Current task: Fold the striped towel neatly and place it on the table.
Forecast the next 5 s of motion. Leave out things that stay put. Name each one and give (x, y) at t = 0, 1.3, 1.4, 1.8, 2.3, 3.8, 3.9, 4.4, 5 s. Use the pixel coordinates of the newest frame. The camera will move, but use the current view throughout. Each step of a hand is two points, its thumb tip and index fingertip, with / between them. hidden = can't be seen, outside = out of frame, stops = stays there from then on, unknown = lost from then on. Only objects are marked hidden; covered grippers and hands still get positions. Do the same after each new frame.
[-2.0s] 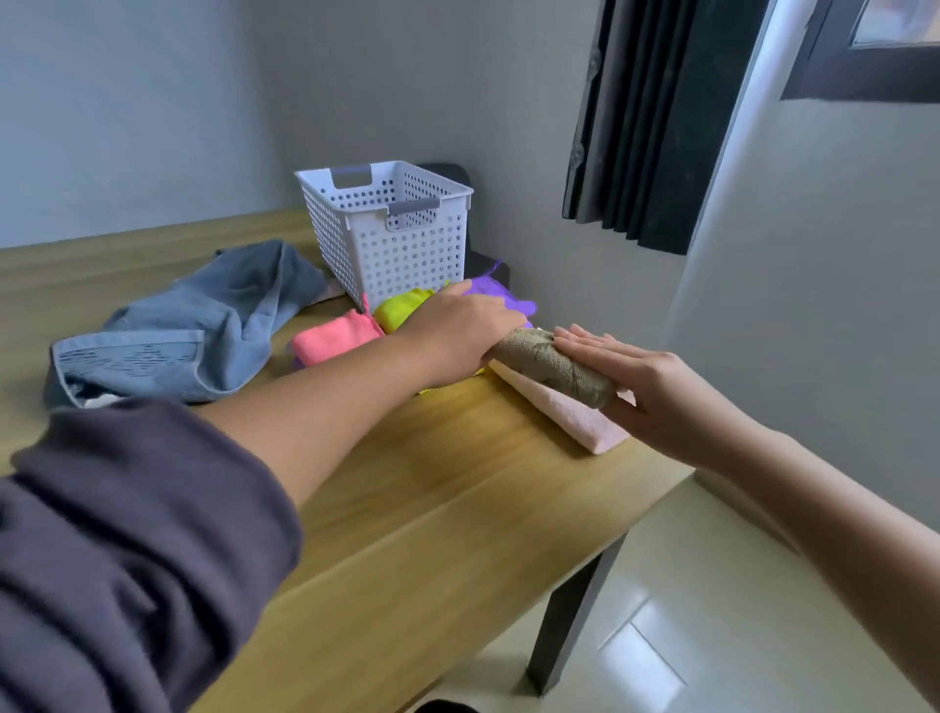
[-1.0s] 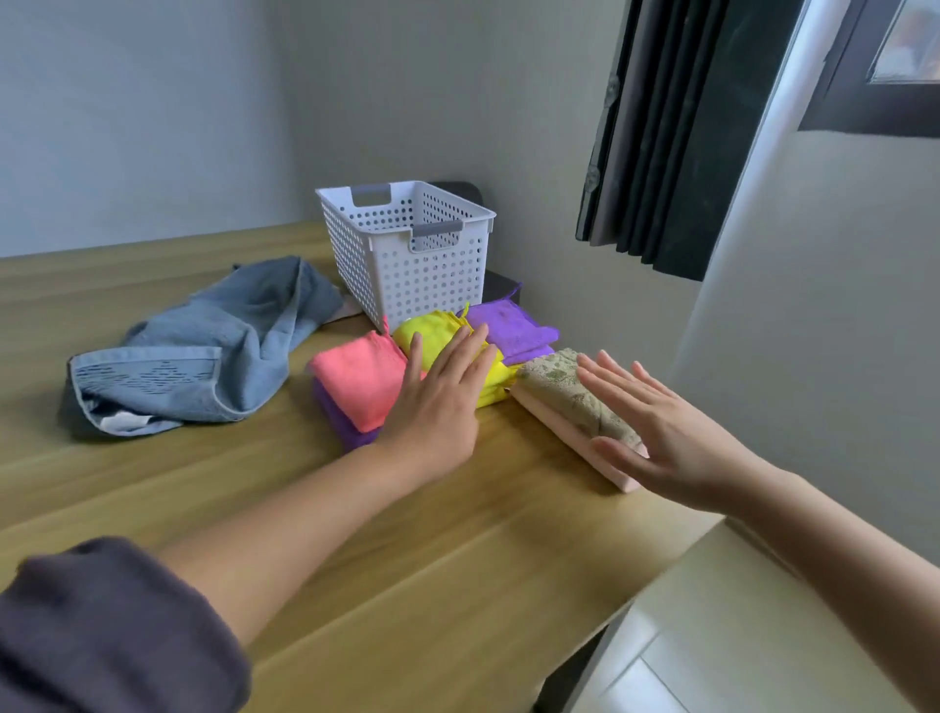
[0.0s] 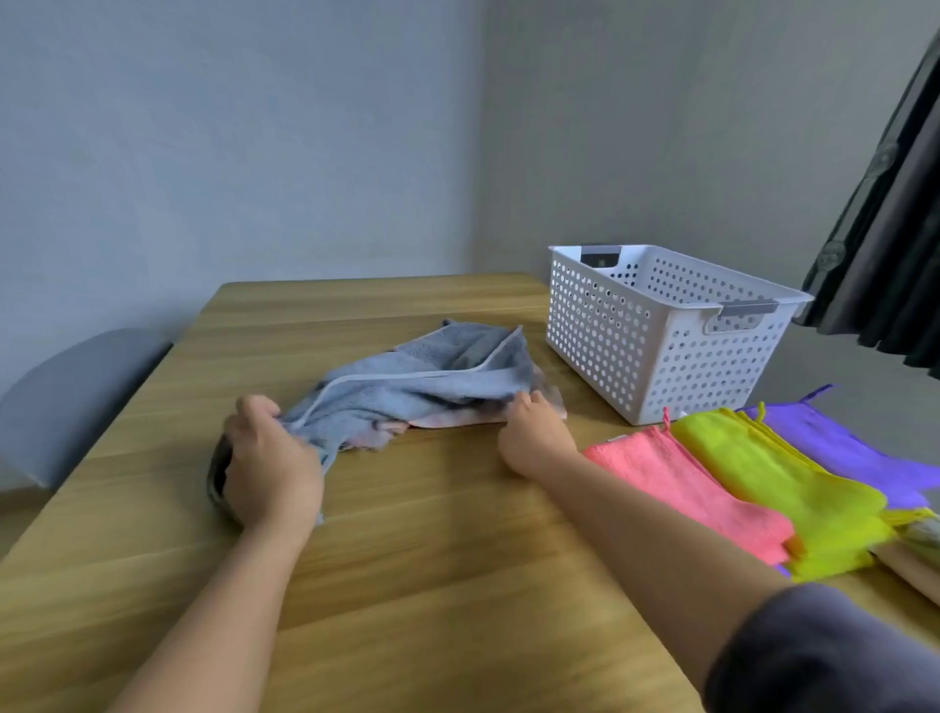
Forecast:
pink striped towel: (467, 416) (442, 585) (443, 590) (467, 615) (478, 595) outside outside outside (527, 664)
gray towel: (397, 390) (296, 499) (296, 500) (308, 528) (259, 495) hidden hidden hidden hidden
left hand: (285, 439)/(273, 415) (410, 507)/(414, 482) (417, 526)/(414, 474) (305, 490)/(336, 444) (312, 495)/(284, 446) (357, 528)/(332, 576) (558, 643)/outside outside/(616, 554) (325, 522)/(258, 403)
right hand: (519, 423)/(518, 401) (474, 645)/(474, 592) (488, 638)/(484, 613) (498, 692)/(473, 611) (582, 696)/(599, 646) (939, 629)/(893, 541) (923, 688)/(851, 607) outside (827, 565)/(766, 560)

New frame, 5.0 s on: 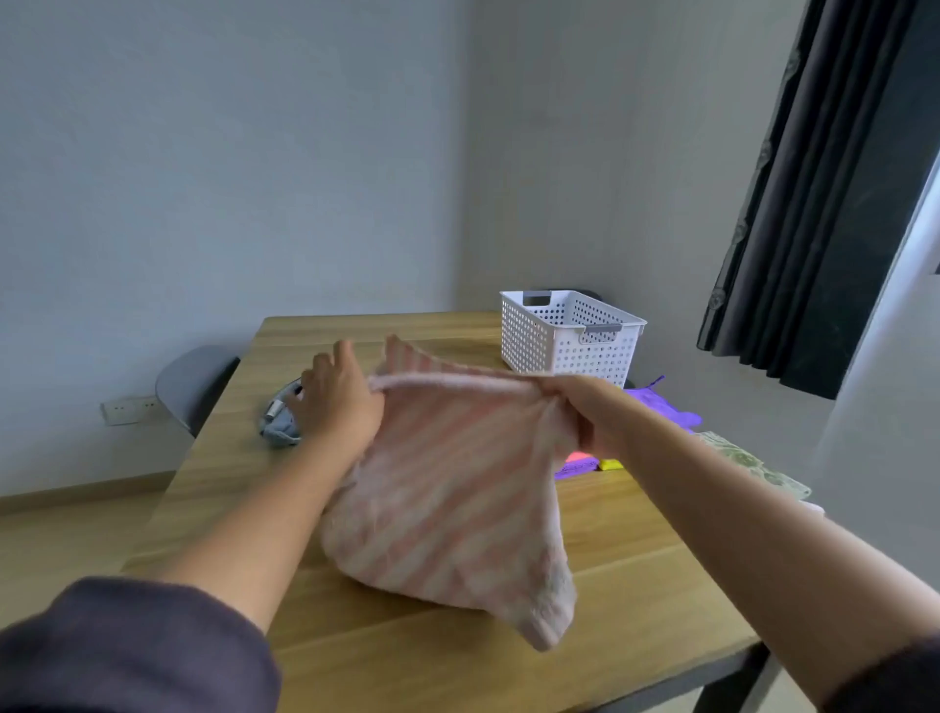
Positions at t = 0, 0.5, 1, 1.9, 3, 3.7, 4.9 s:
pink striped towel: (455, 492) (461, 560) (477, 516) (451, 472) (444, 456) (455, 437) (439, 491)
left hand: (371, 382)/(348, 346) (349, 533)/(335, 534) (322, 406)/(335, 374) (279, 355)/(287, 364) (444, 368)/(488, 366) (313, 354)/(350, 343) (233, 357)/(275, 355)
right hand: (525, 390)/(517, 397) (538, 498)/(540, 497) (545, 458)/(553, 468) (598, 363)/(604, 374) (479, 388)/(478, 376) (558, 340)/(570, 325) (616, 430)/(591, 406)

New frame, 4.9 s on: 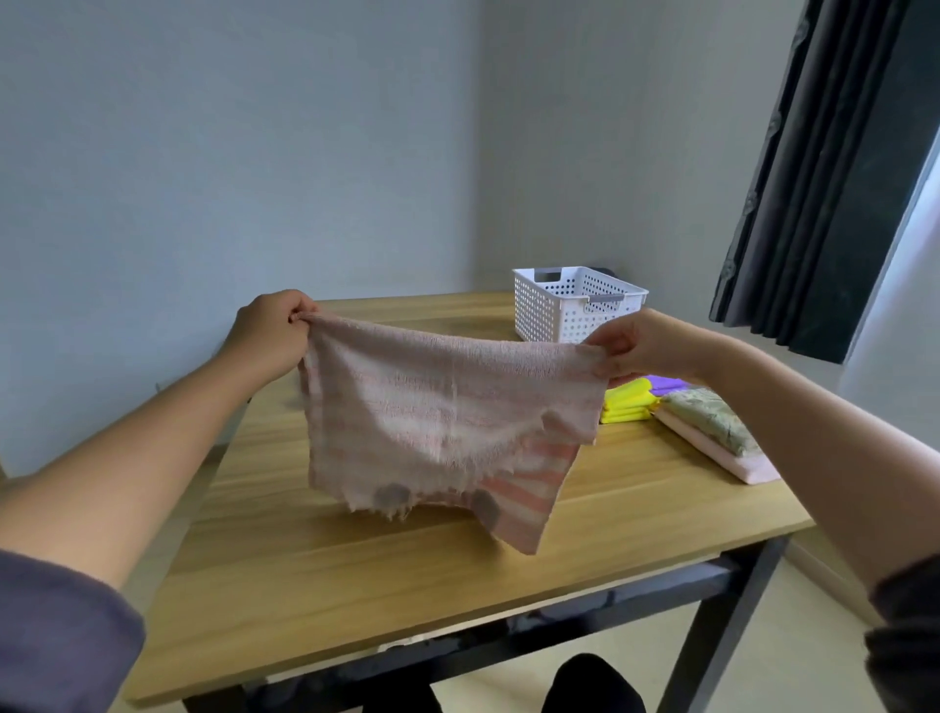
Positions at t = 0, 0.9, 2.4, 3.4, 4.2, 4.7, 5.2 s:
pink striped towel: (452, 422) (470, 403) (445, 522) (508, 524) (502, 514) (521, 484) (521, 489)
left hand: (290, 317)/(321, 317) (304, 318)/(333, 314) (399, 492)/(396, 466) (405, 570)/(411, 501) (418, 468)/(426, 471) (453, 421)/(450, 435) (497, 459)/(502, 431)
right hand: (598, 372)/(578, 353) (591, 298)/(586, 308) (479, 485)/(489, 451) (517, 629)/(468, 595) (588, 492)/(577, 495) (604, 456)/(592, 459) (550, 471)/(555, 457)

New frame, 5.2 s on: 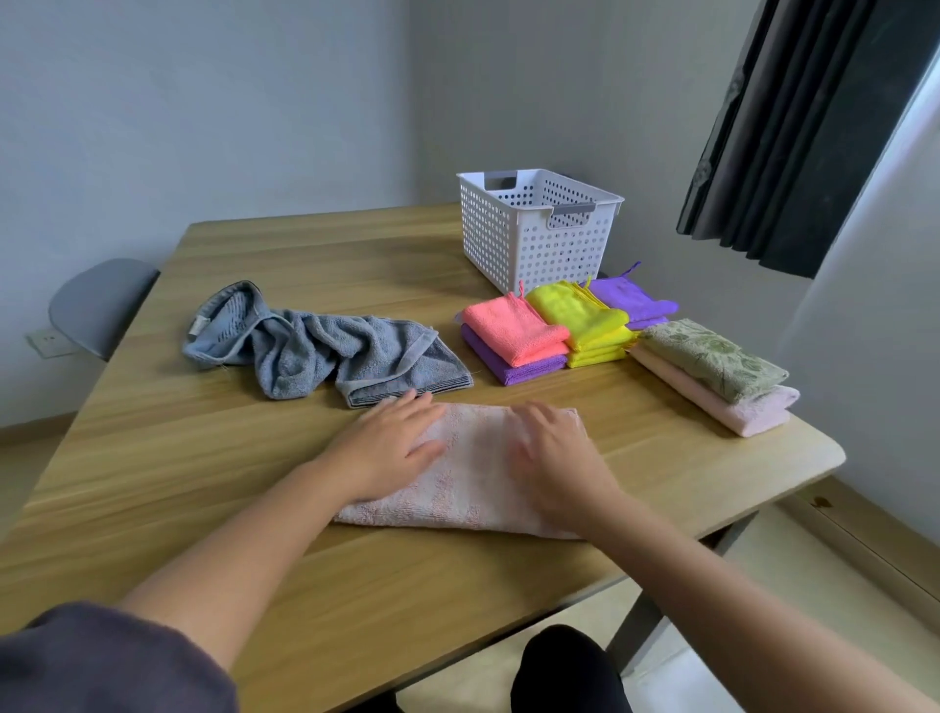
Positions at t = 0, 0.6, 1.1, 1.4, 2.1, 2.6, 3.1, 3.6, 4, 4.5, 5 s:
pink striped towel: (473, 468) (463, 537) (474, 587) (490, 619) (479, 484) (482, 493) (447, 482) (452, 469) (563, 428) (612, 402) (622, 373)
left hand: (441, 433)/(446, 393) (416, 529)/(430, 467) (418, 697)/(435, 520) (421, 697)/(447, 555) (412, 418)/(402, 461) (464, 453)/(448, 435) (408, 409)/(394, 424) (376, 416)/(394, 394) (389, 417)/(395, 393) (391, 417)/(395, 393) (373, 427)/(377, 413)
right hand: (510, 446)/(515, 423) (503, 485)/(470, 452) (547, 601)/(507, 530) (550, 618)/(524, 549) (542, 422)/(554, 447) (530, 453)/(496, 432) (464, 475)/(463, 439) (426, 476)/(426, 420) (542, 435)/(543, 387) (593, 403)/(589, 365) (441, 409)/(426, 384)

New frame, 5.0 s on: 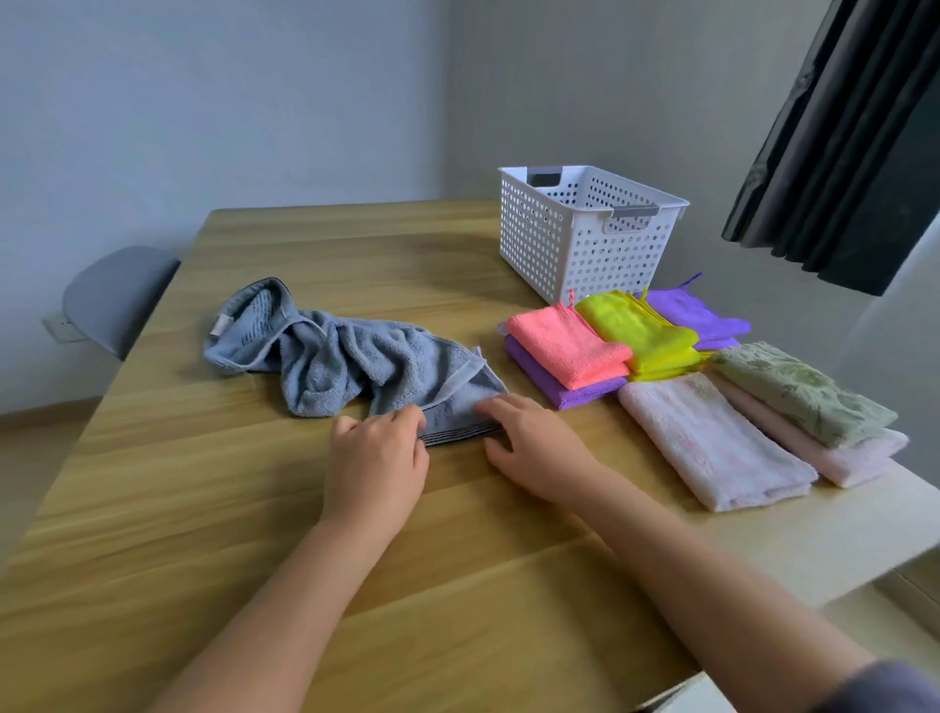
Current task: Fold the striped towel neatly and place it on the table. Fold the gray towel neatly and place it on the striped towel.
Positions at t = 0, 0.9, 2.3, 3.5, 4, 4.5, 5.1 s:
gray towel: (357, 363) (376, 370) (392, 488) (406, 467) (416, 469) (426, 490) (426, 464)
left hand: (412, 453)/(418, 437) (320, 374)/(366, 367) (296, 415)/(292, 436) (286, 455)/(279, 467) (346, 405)/(341, 418) (363, 418)/(353, 438) (366, 399)/(387, 394)
right hand: (488, 435)/(470, 403) (518, 351)/(513, 355) (461, 371)/(467, 389) (467, 413)/(474, 425) (442, 424)/(457, 434) (454, 386)/(480, 405) (467, 386)/(483, 408)

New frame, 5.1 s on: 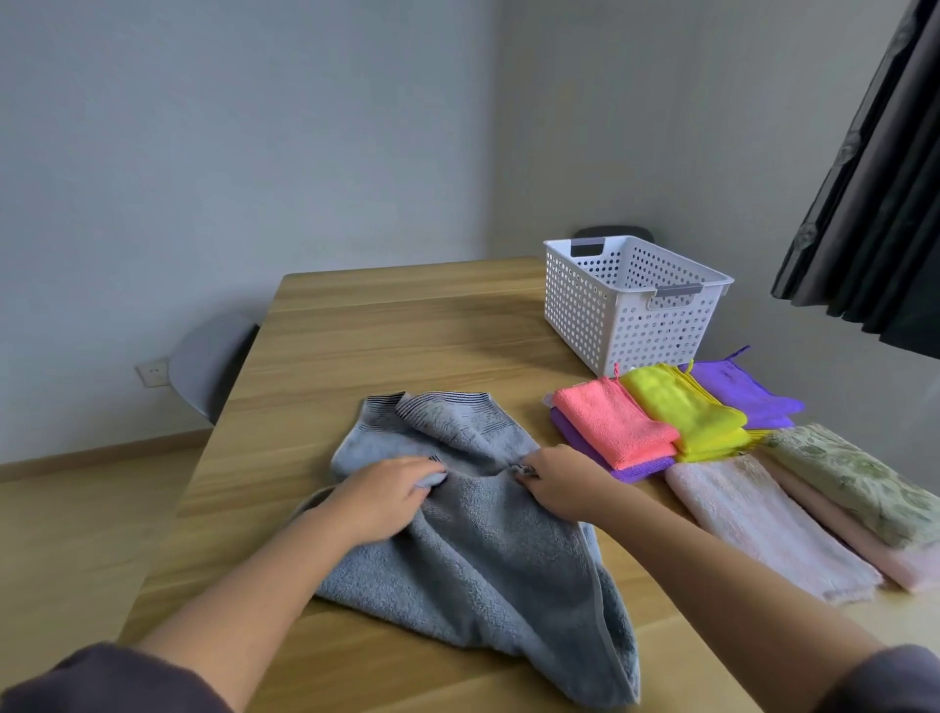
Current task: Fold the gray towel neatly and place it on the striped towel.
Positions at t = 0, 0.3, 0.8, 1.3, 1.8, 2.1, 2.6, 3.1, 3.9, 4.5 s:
gray towel: (477, 537) (466, 567) (456, 632) (452, 574) (445, 545) (442, 540) (448, 537) (465, 518) (460, 438) (423, 551)
left hand: (427, 478)/(445, 471) (388, 471)/(377, 485) (353, 519)/(373, 523) (315, 467)/(310, 472) (329, 477)/(321, 465) (323, 475)/(319, 463) (311, 454)/(304, 449) (267, 361)/(270, 350) (175, 207)/(186, 220) (281, 368)/(280, 377)
right hand: (519, 466)/(534, 487) (536, 489)/(549, 500) (566, 474)/(562, 501) (527, 414)/(534, 423) (503, 433)/(504, 429) (509, 413)/(517, 412) (554, 381)/(567, 387) (632, 321)/(653, 329) (712, 215)/(731, 209) (572, 362)/(573, 364)

